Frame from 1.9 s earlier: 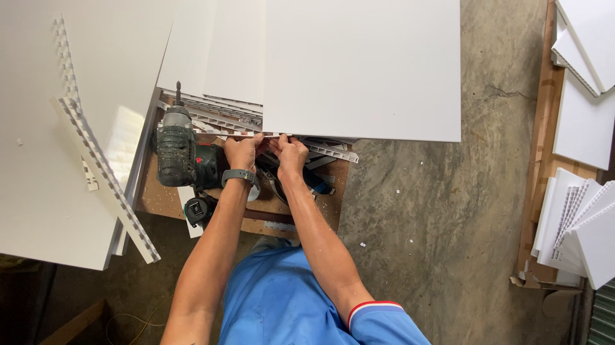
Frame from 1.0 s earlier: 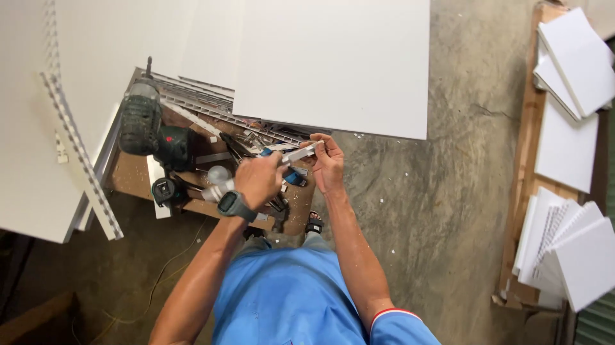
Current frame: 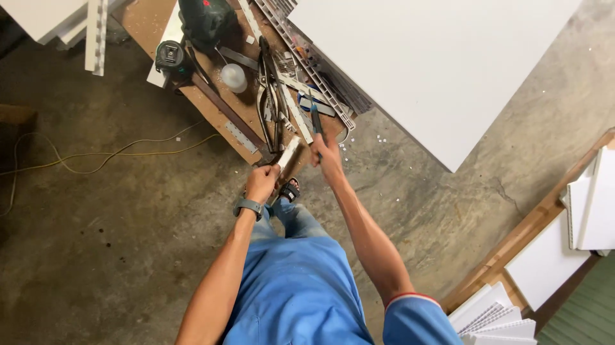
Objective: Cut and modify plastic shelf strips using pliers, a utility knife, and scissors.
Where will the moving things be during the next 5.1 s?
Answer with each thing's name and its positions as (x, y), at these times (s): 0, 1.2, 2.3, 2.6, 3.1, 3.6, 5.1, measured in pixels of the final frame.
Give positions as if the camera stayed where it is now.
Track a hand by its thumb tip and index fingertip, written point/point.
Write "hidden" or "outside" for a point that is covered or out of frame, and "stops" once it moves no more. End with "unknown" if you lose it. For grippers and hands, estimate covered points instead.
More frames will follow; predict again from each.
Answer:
short white plastic strip: (270, 175) (284, 192) (283, 251) (287, 259) (298, 232) (356, 239) (376, 249)
blue and black utility knife: (316, 121) (336, 171) (348, 144) stops
silver slip-joint pliers: (273, 94) (273, 94) (273, 94) (303, 98) (357, 205) (410, 269) (434, 278)
left hand: (277, 164)/(281, 175) (294, 179)/(283, 190) (273, 238)/(270, 228) (259, 242)/(260, 225) (283, 219)/(288, 205) (353, 228)/(353, 212) (369, 245)/(379, 227)
right hand: (315, 138)/(317, 132) (329, 175)/(331, 160) (293, 112)/(305, 106) (298, 98)/(304, 101) (362, 227)/(353, 217) (422, 280)/(404, 278) (443, 287)/(441, 279)

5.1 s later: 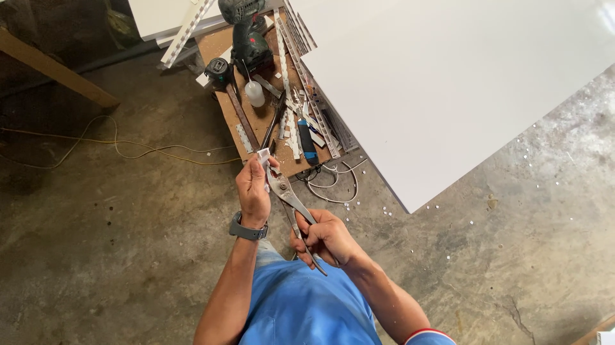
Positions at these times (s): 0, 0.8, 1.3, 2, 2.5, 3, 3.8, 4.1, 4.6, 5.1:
short white plastic strip: (263, 177) (266, 180) (269, 190) (266, 194) (264, 193) (264, 183) (256, 139) (257, 140) (261, 141) (267, 140)
silver slip-joint pliers: (293, 207) (292, 200) (294, 214) (282, 216) (283, 214) (289, 207) (295, 160) (293, 161) (297, 159) (306, 163)
left hand: (254, 160)/(276, 164) (257, 158)/(277, 160) (252, 156)/(268, 153) (258, 163)/(267, 166) (258, 160)/(267, 168) (263, 149)/(271, 156) (259, 93)/(270, 108) (258, 95)/(270, 109) (259, 102)/(281, 115) (262, 111)/(280, 123)
right hand: (310, 242)/(310, 230) (304, 220)/(308, 222) (319, 245)/(309, 239) (325, 243)/(302, 237) (325, 244)/(305, 238) (324, 237)/(309, 227) (317, 179)/(312, 173) (316, 182)/(310, 174) (316, 184)/(322, 175) (323, 190)/(320, 182)

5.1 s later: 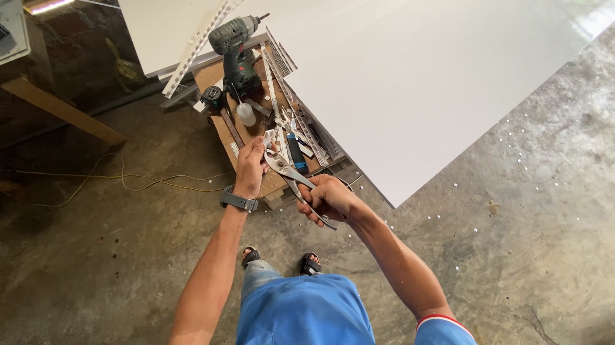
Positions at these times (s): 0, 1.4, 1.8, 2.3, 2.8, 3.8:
short white plastic strip: (263, 163) (215, 205) (224, 207) (227, 227) (232, 219) (234, 217)
blue and black utility knife: (296, 152) (296, 152) (281, 142) (273, 172) (252, 199) (258, 203)
silver slip-joint pliers: (295, 179) (280, 139) (264, 137) stops
left hand: (258, 138)/(274, 148) (208, 168)/(214, 167) (233, 185)/(239, 178) (248, 209)/(248, 212) (250, 203)/(250, 209) (252, 200)/(251, 207)
right hand: (316, 206)/(312, 198) (277, 169)/(285, 158) (291, 167)/(306, 150) (305, 179)/(294, 178) (275, 222)/(273, 208) (278, 226)/(281, 210)

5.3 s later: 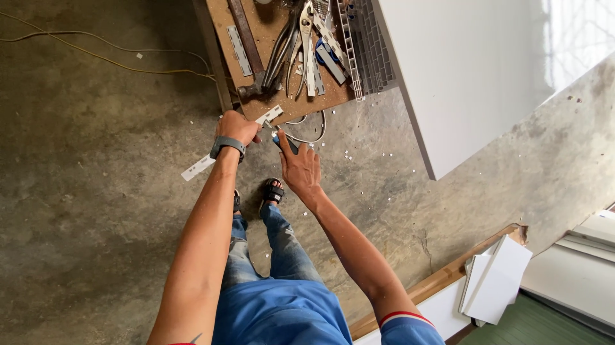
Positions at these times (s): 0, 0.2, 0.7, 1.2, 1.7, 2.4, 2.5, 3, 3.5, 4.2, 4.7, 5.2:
right hand: (281, 155)/(280, 130) (285, 154)/(281, 130) (282, 153)/(281, 128) (286, 148)/(284, 126) (292, 143)/(288, 120) (287, 145)/(286, 132) (286, 144)/(287, 132) (287, 141)/(288, 131) (287, 137)/(291, 131) (285, 143)/(290, 135) (284, 148)/(292, 127) (281, 144)/(287, 121)

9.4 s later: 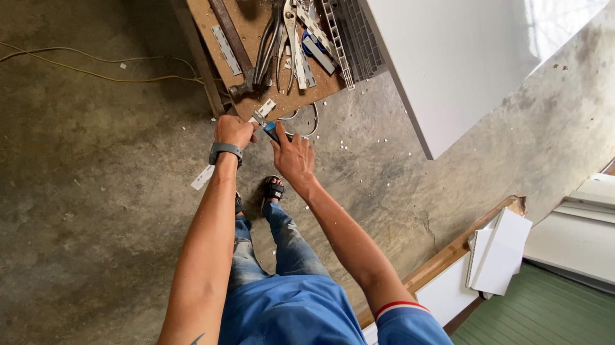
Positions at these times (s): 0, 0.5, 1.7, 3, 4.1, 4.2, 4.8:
short white plastic strip: (234, 145) (234, 143) (234, 146) (246, 32) outside outside outside
blue and black utility knife: (280, 135) (276, 138) (279, 138) (314, 57) (288, 36) stops
left hand: (256, 123)/(255, 133) (255, 123)/(254, 134) (256, 124)/(255, 133) (287, 8)/(278, 17) outside outside outside
right hand: (273, 143)/(278, 122) (269, 145)/(277, 123) (272, 144)/(284, 124) (309, 63)/(324, 46) (304, 4)/(304, 12) outside outside

